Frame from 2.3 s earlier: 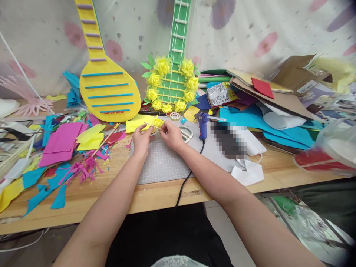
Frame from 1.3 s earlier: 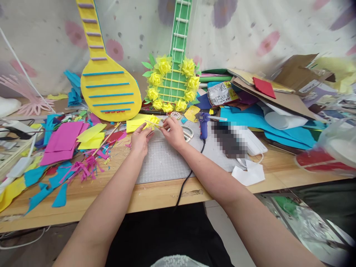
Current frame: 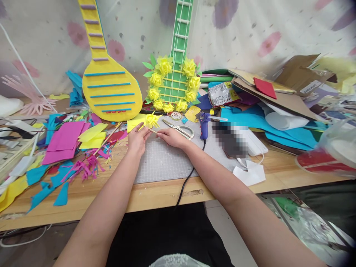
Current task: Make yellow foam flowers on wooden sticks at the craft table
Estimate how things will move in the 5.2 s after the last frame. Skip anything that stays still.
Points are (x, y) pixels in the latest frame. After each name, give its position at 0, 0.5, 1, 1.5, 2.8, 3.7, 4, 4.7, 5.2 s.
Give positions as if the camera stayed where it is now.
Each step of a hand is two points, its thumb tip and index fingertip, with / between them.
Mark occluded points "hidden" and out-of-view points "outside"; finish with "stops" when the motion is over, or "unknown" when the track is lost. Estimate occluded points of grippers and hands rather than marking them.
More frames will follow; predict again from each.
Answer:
left hand: (148, 127)/(144, 123) (146, 126)/(137, 128) (148, 126)/(140, 125) (147, 128)/(137, 127) (147, 127)/(141, 125) stops
right hand: (158, 134)/(157, 140) (154, 134)/(156, 138) (153, 133)/(157, 135) (155, 132)/(160, 132) (157, 132)/(157, 137) (154, 133)/(157, 138) (153, 133)/(156, 136) (155, 132)/(158, 136) (155, 130)/(161, 132)

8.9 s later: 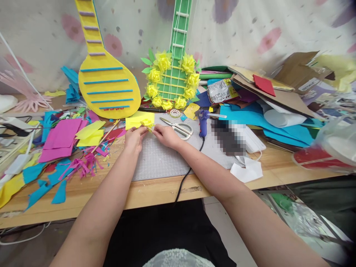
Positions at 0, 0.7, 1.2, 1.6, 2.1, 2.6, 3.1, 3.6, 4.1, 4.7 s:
yellow foam flower: (147, 124) (148, 125) (149, 124) (148, 123) (146, 122) (145, 122) (144, 122) (142, 119) (153, 120) (155, 118)
thin wooden stick: (152, 131) (154, 130) (154, 131) (153, 131) (152, 130) (152, 129) (153, 129) (157, 113) (167, 111) (166, 109)
left hand: (146, 128)/(138, 127) (145, 125)/(137, 127) (145, 126)/(138, 126) (144, 125)/(138, 125) (142, 124)/(136, 125) (141, 124)/(136, 124) (140, 124)/(136, 123) (136, 123)/(135, 121) (146, 124)/(147, 123) (150, 128)/(144, 126)
right hand: (153, 132)/(154, 134) (155, 132)/(157, 134) (154, 133)/(157, 134) (154, 135)/(156, 134) (154, 131)/(157, 133) (154, 130)/(156, 132) (156, 131)/(158, 131) (160, 120)/(162, 125) (166, 113)/(167, 120) (165, 114)/(167, 119)

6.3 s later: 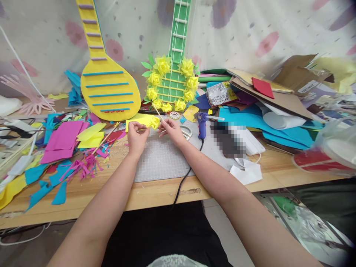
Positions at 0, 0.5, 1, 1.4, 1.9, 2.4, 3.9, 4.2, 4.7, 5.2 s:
yellow foam flower: (154, 123) (149, 123) (148, 123) (154, 125) (152, 122) (151, 121) (147, 122) (148, 122) stops
thin wooden stick: (160, 116) (164, 114) (162, 123) hidden hidden hidden hidden hidden hidden hidden
right hand: (162, 120)/(163, 125) (164, 118)/(163, 120) (161, 126)/(162, 122) (154, 131)/(159, 126) (161, 129)/(161, 121) (158, 124)/(158, 120) (149, 127)/(150, 128) (149, 129)/(148, 131) (156, 120)/(158, 110) (153, 126)/(153, 116)

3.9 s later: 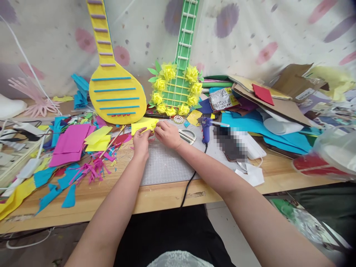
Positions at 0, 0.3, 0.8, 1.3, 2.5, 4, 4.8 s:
thin wooden stick: hidden hidden hidden hidden (161, 125) (159, 132) (157, 133)
left hand: (150, 130)/(146, 128) (151, 129)/(149, 129) (150, 131)/(142, 130) (151, 129)/(146, 131) (144, 128)/(139, 126) (153, 131)/(147, 126) (148, 128)/(141, 132)
right hand: (155, 131)/(155, 132) (155, 133)/(154, 135) (163, 124)/(163, 114) (160, 130)/(159, 120) (163, 127)/(161, 123) (159, 133)/(157, 136) (157, 134)/(159, 138)

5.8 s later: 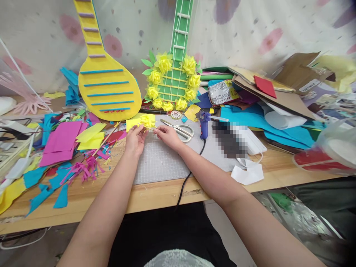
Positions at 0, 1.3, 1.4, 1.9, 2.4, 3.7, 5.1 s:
yellow foam flower: (146, 121) (146, 121) (146, 121) (148, 120) (154, 122) (155, 131) (151, 126)
left hand: (143, 125)/(138, 125) (144, 126)/(135, 127) (144, 126)/(136, 126) (145, 125)/(138, 125) (150, 126)/(147, 126) (152, 132)/(141, 124) (149, 130)/(142, 127)
right hand: (153, 129)/(155, 135) (154, 131)/(157, 132) (154, 131)/(156, 131) (154, 130)/(157, 130) (154, 129)/(159, 131) (156, 129)/(161, 132) (153, 132)/(157, 135)

